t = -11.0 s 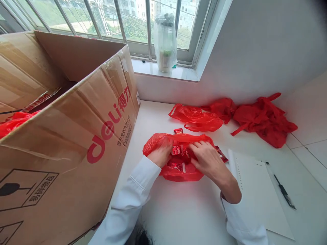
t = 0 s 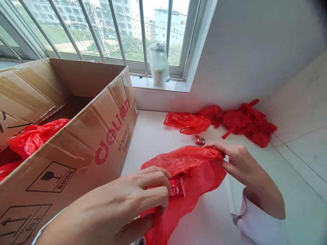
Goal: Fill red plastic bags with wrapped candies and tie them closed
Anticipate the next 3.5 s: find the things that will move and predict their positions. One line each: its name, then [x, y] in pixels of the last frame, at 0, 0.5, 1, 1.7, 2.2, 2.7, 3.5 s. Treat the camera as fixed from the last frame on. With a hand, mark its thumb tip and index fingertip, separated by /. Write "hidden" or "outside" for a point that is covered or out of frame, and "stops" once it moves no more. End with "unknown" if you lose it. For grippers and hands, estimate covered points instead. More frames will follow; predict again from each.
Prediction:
red plastic bag holding wrapped candies: [181, 182] [183, 178] [176, 157] [181, 160] [181, 160] [171, 153] [184, 149]
left hand: [159, 211]/[173, 217] [140, 144]/[137, 150] [151, 147]/[145, 120] unknown
right hand: [214, 156]/[206, 147] [220, 143]/[231, 146] [219, 131]/[217, 119] [218, 130]/[214, 119] [224, 129]/[220, 117] [233, 116]/[234, 109] [215, 136]/[211, 127]

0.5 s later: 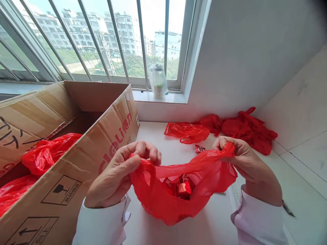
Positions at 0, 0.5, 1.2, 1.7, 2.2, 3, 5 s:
red plastic bag holding wrapped candies: [180, 189] [173, 169] [180, 172] [180, 171] [170, 165] [181, 160] [178, 167]
left hand: [141, 159]/[138, 163] [150, 160]/[146, 135] unknown
right hand: [215, 154]/[226, 156] [213, 143]/[211, 131] [213, 141]/[210, 130] [219, 140]/[215, 128] [226, 128]/[227, 121] [211, 147]/[208, 138] [190, 156]/[181, 143]

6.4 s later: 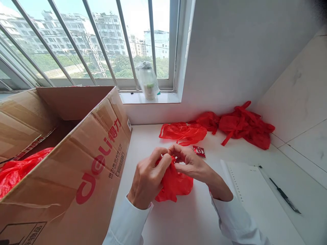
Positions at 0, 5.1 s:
red plastic bag holding wrapped candies: [174, 181] [186, 164]
left hand: [163, 160]/[168, 171] [166, 175]/[169, 166]
right hand: [175, 164]/[170, 162] [199, 160]/[201, 157]

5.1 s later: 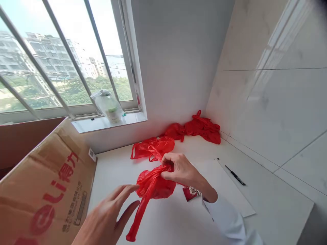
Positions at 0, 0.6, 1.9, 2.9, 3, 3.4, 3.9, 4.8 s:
red plastic bag holding wrapped candies: [155, 184] [138, 211] [141, 206] [141, 201] [141, 207] [139, 205] [136, 202] [145, 204]
left hand: [136, 203]/[140, 192] [141, 212]/[137, 211] [125, 211]/[123, 206] [131, 189]/[128, 195] [138, 200]/[136, 192] [134, 196]/[131, 205] [118, 193]/[112, 195] outside
right hand: [166, 175]/[167, 172] [147, 202]/[143, 198] [164, 184]/[166, 181] [161, 177]/[158, 179] [158, 186]/[155, 185] [152, 182]/[155, 183] [173, 166]/[173, 164] [156, 198]/[164, 203]

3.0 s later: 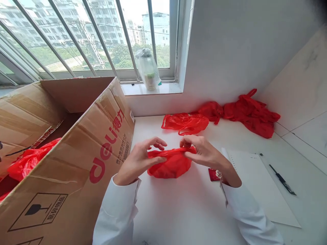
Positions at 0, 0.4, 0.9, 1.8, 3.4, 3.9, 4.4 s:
red plastic bag holding wrapped candies: [170, 163] [169, 162] [168, 159] [175, 163] [178, 166] [176, 166] [176, 163]
left hand: [169, 157]/[168, 151] [167, 153]/[163, 159] [155, 146]/[149, 146] [161, 202]/[169, 196] unknown
right hand: [187, 152]/[184, 151] [183, 147]/[185, 149] [207, 139]/[208, 137] [185, 162]/[190, 168] [180, 168]/[177, 174] [181, 168]/[178, 175] [181, 156]/[181, 155]

